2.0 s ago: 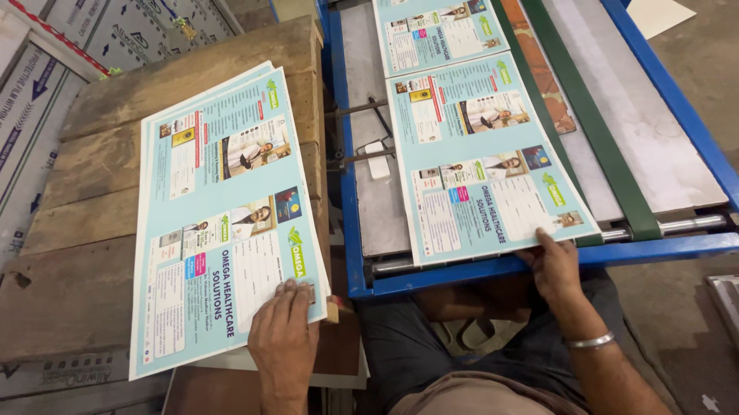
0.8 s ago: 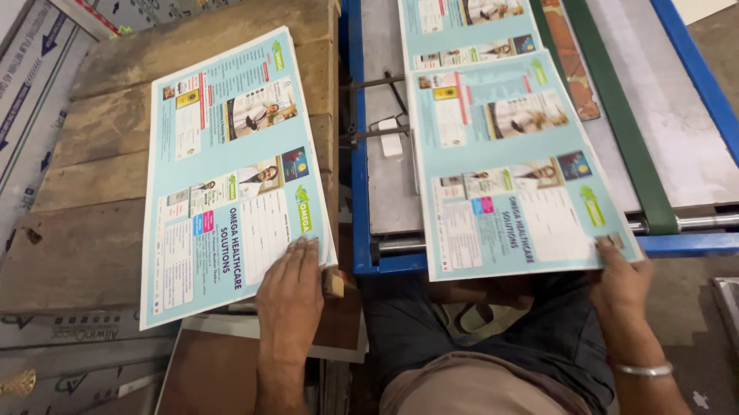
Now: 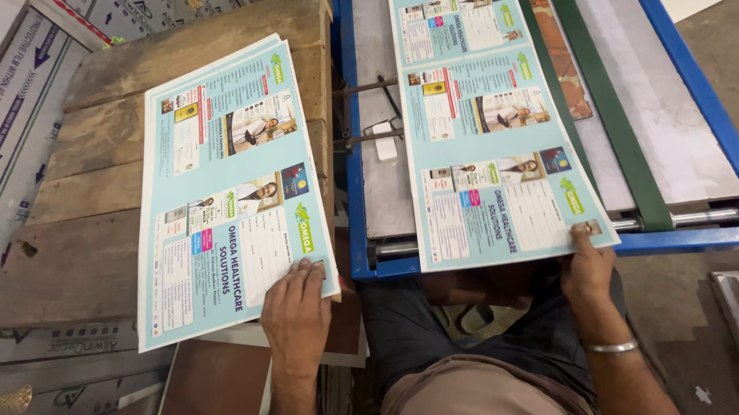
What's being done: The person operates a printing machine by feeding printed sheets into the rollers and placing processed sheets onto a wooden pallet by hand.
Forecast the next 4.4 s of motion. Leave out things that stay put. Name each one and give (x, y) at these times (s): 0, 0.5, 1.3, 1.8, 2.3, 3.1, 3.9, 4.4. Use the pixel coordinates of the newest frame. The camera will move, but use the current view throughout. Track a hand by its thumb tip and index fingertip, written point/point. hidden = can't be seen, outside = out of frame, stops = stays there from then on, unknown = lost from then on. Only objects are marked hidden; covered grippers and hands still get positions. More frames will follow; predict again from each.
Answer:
light blue printed sheet: (494, 152) (459, 35) (459, 35) (459, 35) (459, 35) hidden hidden hidden
light blue printed sheet: (231, 194) (250, 193) (512, 173) (509, 192) (492, 140) (456, 40) stops
light blue printed sheet: hidden (153, 230) (153, 230) (233, 184) (233, 189) (399, 161) (505, 194) (495, 144)
light blue printed sheet: hidden hidden hidden hidden hidden (222, 175) (236, 181) (237, 181)
left hand: (324, 288)/(319, 265) (320, 280)/(316, 252) (322, 271)/(321, 252) (318, 282)/(306, 258) (322, 288)/(310, 265) (408, 290)/(381, 249) (330, 281)/(318, 254) (333, 283)/(322, 258)
right hand: (575, 228)/(574, 221) (494, 252)/(478, 241) (595, 258)/(607, 246) (593, 289)/(599, 277) (556, 224)/(549, 218) (510, 240)/(508, 223) (594, 298)/(598, 291) (564, 222)/(562, 216)

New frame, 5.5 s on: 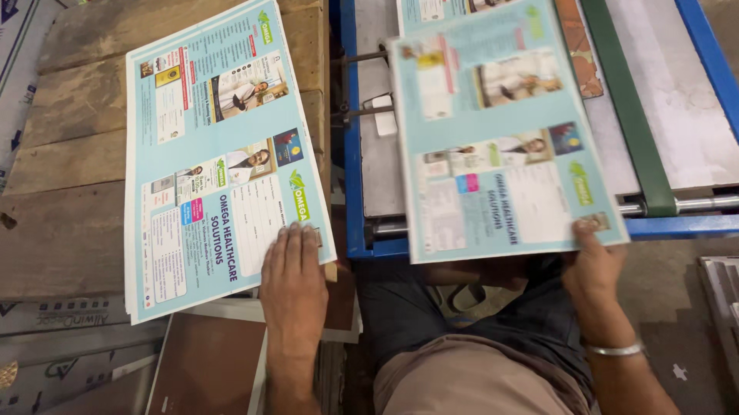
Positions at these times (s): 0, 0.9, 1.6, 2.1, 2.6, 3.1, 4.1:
light blue printed sheet: (499, 133) (508, 144) (507, 61) (507, 61) (507, 61) (507, 61) hidden
light blue printed sheet: (222, 156) (231, 165) (269, 178) (434, 167) (521, 182) (505, 147) (512, 58)
light blue printed sheet: hidden hidden (219, 152) (219, 152) (219, 152) (230, 154) (373, 149)
left hand: (321, 257)/(312, 228) (310, 258)/(308, 236) (367, 270)/(370, 241) (342, 257)/(305, 218) (300, 241)/(295, 223) (309, 253)/(302, 232) (431, 288)/(412, 241)
right hand: (574, 221)/(584, 215) (581, 228)/(589, 217) (475, 260)/(453, 243) (556, 217)/(553, 208) (616, 276)/(618, 266) (590, 223)/(591, 214) (485, 232)/(480, 216)

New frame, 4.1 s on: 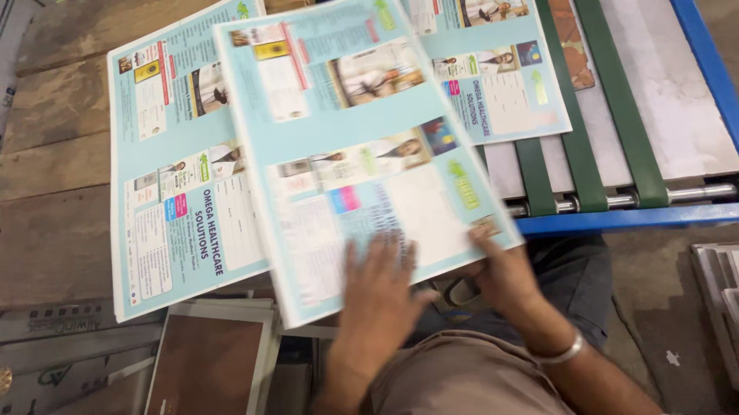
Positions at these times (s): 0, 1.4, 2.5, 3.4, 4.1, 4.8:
light blue printed sheet: (360, 156) (486, 120) (445, 7) (445, 7) hidden hidden
light blue printed sheet: (179, 167) (215, 160) (490, 127) (491, 136) (470, 72) (470, 72)
light blue printed sheet: hidden hidden (205, 157) (215, 158) (286, 161) (500, 128)
left hand: (425, 293)/(404, 245) (311, 267)/(306, 237) (307, 250)/(295, 221) (301, 257)/(299, 234) (380, 249)/(377, 221) (306, 237)/(295, 213)
right hand: (477, 233)/(472, 217) (558, 202)/(551, 197) (578, 207)/(582, 199) (575, 212)/(579, 202) (466, 244)/(444, 227) (585, 210)/(595, 193)

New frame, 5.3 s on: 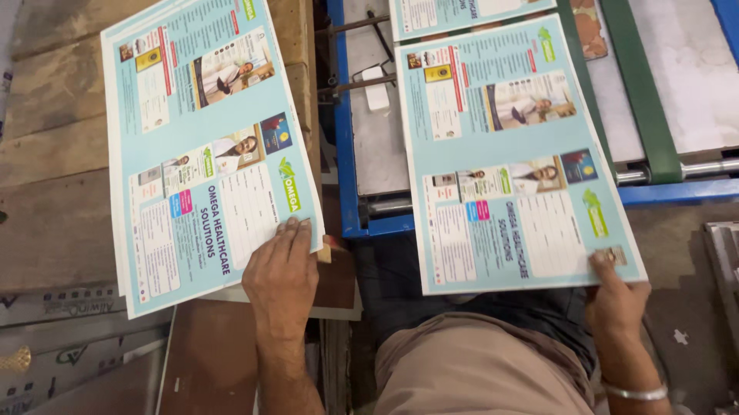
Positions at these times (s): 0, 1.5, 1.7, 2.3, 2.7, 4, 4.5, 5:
light blue printed sheet: (508, 156) (441, 5) (441, 5) (441, 5) hidden hidden hidden hidden
light blue printed sheet: (210, 156) (462, 121) (517, 124) (504, 133) (493, 97) (444, 2) (444, 2) hidden
light blue printed sheet: hidden (206, 147) (206, 147) (210, 151) (213, 152) (510, 139) (500, 125) (487, 60)
left hand: (308, 246)/(305, 223) (321, 246)/(309, 215) (308, 236)/(300, 212) (301, 244)/(301, 226) (305, 257)/(301, 229) (297, 231)/(294, 212) (301, 240)/(300, 220) (248, 244)/(247, 214)
right hand: (596, 255)/(606, 244) (562, 195)/(568, 184) (595, 214)/(606, 200) (581, 226)/(587, 215) (560, 190)/(551, 186) (604, 240)/(611, 229) (588, 221)/(594, 212) (547, 202)/(537, 195)

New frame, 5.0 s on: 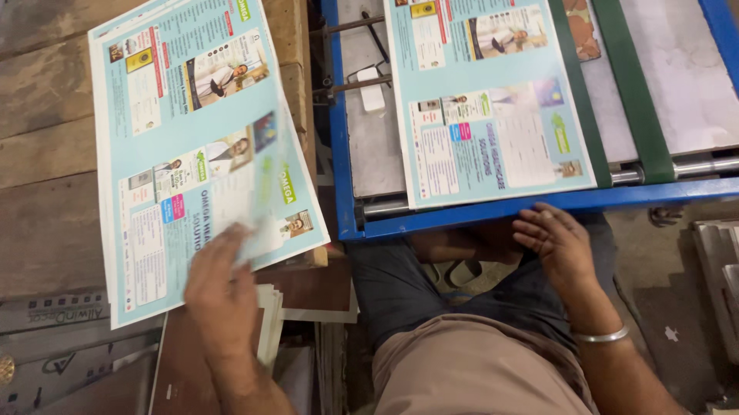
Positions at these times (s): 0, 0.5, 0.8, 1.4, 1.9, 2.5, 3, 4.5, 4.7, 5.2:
light blue printed sheet: (191, 156) (342, 151) (462, 117) (501, 171) (491, 120) (478, 66) (478, 66) hidden hidden hidden
light blue printed sheet: (294, 207) (294, 207) (294, 207) (209, 153) (209, 157) (249, 167) (450, 123) (482, 68) stops
light blue printed sheet: hidden hidden hidden hidden hidden (124, 195) (124, 195) (183, 151) (242, 162) (420, 124)
left hand: (247, 256)/(246, 226) (437, 285)/(420, 240) (327, 255)/(310, 222) (302, 244)/(301, 224) (310, 249)/(304, 228) (340, 256)/(336, 223) (331, 247)/(316, 213) (244, 252)/(240, 219) (324, 249)/(317, 216) (348, 254)/(328, 218)
right hand: (546, 211)/(536, 204) (463, 232)/(458, 214) (551, 200)/(560, 185) (587, 272)/(596, 258) (570, 193)/(576, 180) (488, 232)/(469, 213) (556, 195)/(559, 186) (536, 207)/(524, 199) (482, 235)/(466, 221) (538, 204)/(543, 187)

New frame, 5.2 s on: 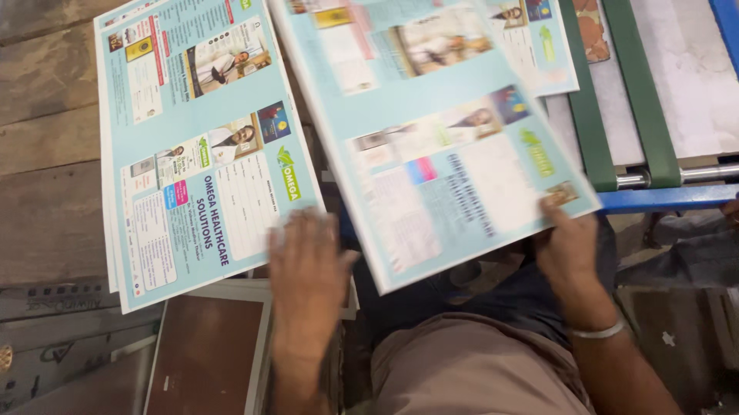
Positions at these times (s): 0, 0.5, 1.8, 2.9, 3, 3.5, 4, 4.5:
light blue printed sheet: (427, 121) (516, 155) (472, 2) (472, 2) (472, 2) hidden hidden hidden
light blue printed sheet: (202, 144) (210, 140) (301, 155) (506, 155) (501, 143) (500, 87) (465, 72) (465, 72)
light blue printed sheet: hidden hidden (139, 157) (211, 149) (210, 148) (207, 146) (295, 155) (497, 115)
left hand: (352, 253)/(333, 216) (304, 237)/(302, 215) (409, 256)/(403, 224) (288, 236)/(287, 212) (290, 236)/(289, 214) (283, 244)/(285, 214) (428, 262)/(419, 218) (293, 221)/(273, 193)
right hand: (544, 206)/(549, 188) (593, 256)/(605, 238) (459, 243)/(437, 227) (603, 255)/(612, 237) (600, 241)/(608, 224) (559, 189)/(550, 181) (446, 229)/(430, 211) (585, 193)/(595, 175)

